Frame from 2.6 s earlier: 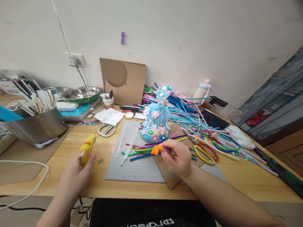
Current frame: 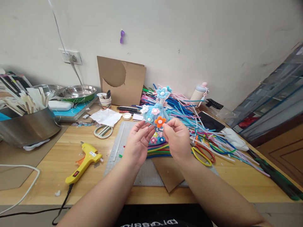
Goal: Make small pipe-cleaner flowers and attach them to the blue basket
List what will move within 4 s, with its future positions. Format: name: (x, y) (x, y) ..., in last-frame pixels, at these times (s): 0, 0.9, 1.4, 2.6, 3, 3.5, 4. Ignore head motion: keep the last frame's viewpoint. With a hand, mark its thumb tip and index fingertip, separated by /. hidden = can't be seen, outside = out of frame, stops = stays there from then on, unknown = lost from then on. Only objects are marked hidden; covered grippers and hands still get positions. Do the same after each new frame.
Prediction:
left hand: (149, 127)/(144, 123) (151, 128)/(145, 123) (150, 129)/(145, 123) (156, 127)/(144, 122) stops
right hand: (163, 124)/(167, 129) (165, 128)/(166, 125) (162, 123)/(161, 122) (158, 126)/(158, 124) stops

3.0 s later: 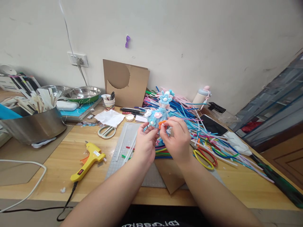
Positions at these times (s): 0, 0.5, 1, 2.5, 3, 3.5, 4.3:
orange pipe-cleaner flower: (161, 125) (160, 124) (161, 124) (161, 127) (161, 127) (158, 125) (169, 124)
left hand: (160, 129)/(148, 123) (159, 128)/(147, 123) (159, 128)/(147, 123) (153, 129)/(146, 124) (128, 124)/(134, 124) (134, 120)/(141, 123) (139, 122)/(142, 126)
right hand: (164, 127)/(163, 126) (164, 126)/(162, 125) (163, 126)/(162, 125) (176, 122)/(175, 121) (179, 122)/(177, 122) (181, 124)/(175, 127) (181, 123)/(176, 125)

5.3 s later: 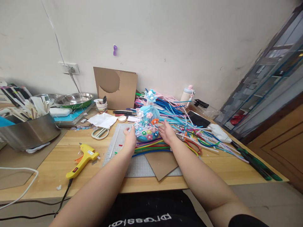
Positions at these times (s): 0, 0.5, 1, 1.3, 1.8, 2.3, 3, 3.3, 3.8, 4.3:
orange pipe-cleaner flower: (155, 122) (143, 121) (141, 120) (143, 121) (137, 116) stops
yellow pipe cleaner: (151, 146) (151, 146) (151, 146) (151, 146) (151, 146) (145, 146) (161, 145) (165, 154) (174, 146) (167, 148)
right hand: (165, 120)/(161, 121) (166, 120)/(164, 122) (167, 119)/(162, 120) (168, 119)/(162, 122) (172, 118)/(172, 118) (148, 142)/(149, 143) (170, 140)/(165, 144) (170, 148)/(166, 154) (151, 153)/(150, 155) (153, 152)/(154, 156)

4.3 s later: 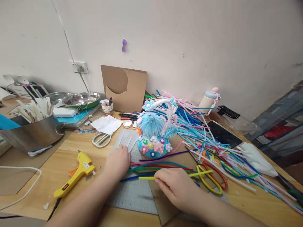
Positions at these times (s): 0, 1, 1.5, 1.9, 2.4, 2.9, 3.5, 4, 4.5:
yellow pipe cleaner: (178, 177) (176, 183) (173, 186) (173, 189) (197, 172) (151, 191) (149, 179) (152, 197) (150, 190)
translucent glue stick: (132, 145) (165, 160) (159, 172) (155, 172) (157, 185) (159, 201) (156, 178) (159, 215) (160, 196)
left hand: (128, 152)/(126, 155) (153, 175)/(155, 173) (151, 177)/(154, 181) (151, 175)/(147, 184) (153, 188)/(146, 198) (150, 193)/(141, 200) (147, 177)/(139, 188) (150, 201)/(140, 207) (148, 189)/(141, 197)
right hand: (158, 181)/(158, 186) (157, 175)/(155, 185) (154, 179)/(153, 191) (151, 184)/(152, 196) (157, 187)/(161, 196) (151, 196)/(153, 196) (155, 188)/(152, 194) (157, 197)/(157, 201) (153, 195)/(153, 199)

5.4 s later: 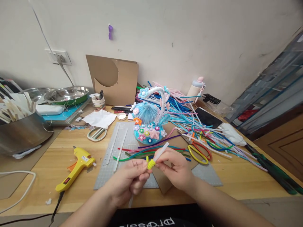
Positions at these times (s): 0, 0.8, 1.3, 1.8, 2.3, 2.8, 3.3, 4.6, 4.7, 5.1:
yellow pipe cleaner: (151, 165) (150, 159) (151, 155) (154, 153) (150, 154) (151, 156) (158, 156) (176, 155) (176, 152) (164, 142)
translucent glue stick: (154, 160) (141, 170) (143, 169) (155, 145) (145, 163) (146, 163) (161, 139) (117, 144) stops
left hand: (149, 163)/(146, 173) (151, 158)/(148, 161) (150, 149)/(147, 154) (155, 151)/(152, 154) (151, 150)/(150, 153) (151, 150)/(150, 154) (153, 157)/(148, 157) (155, 140)/(154, 140) (154, 138)/(153, 137) (152, 141)/(153, 146)
right hand: (156, 164)/(154, 167) (151, 161)/(151, 162) (155, 158)/(149, 159) (153, 154)/(155, 161) (152, 161)/(152, 153) (154, 160)/(152, 165) (154, 152)/(155, 151) (162, 141)/(152, 132) (165, 145)/(158, 138) (175, 141)/(167, 145)

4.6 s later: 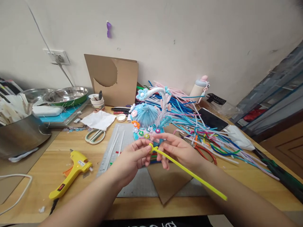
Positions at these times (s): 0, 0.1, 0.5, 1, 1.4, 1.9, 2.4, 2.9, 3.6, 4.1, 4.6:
yellow pipe cleaner: (178, 164) (177, 160) (164, 149) (159, 151) (159, 150) (153, 152) (152, 150) (151, 146) (153, 149) (157, 162) (158, 165)
left hand: (154, 147)/(153, 146) (153, 144)/(152, 142) (152, 146)/(153, 151) (152, 150)/(151, 148) (153, 149)/(152, 149) (154, 152)/(147, 151) (153, 150)/(146, 149) (149, 145)/(143, 146) (154, 151)/(149, 151) (158, 154)/(156, 155) (160, 158)/(157, 162)
right hand: (162, 148)/(151, 137) (165, 152)/(157, 144) (176, 149)/(167, 153) (166, 151)/(174, 158) (167, 152)/(175, 158) (157, 162)/(159, 169) (154, 160)/(158, 167) (157, 155)/(155, 155) (157, 157)/(156, 160) (158, 147)/(159, 151) (161, 143)/(162, 147)

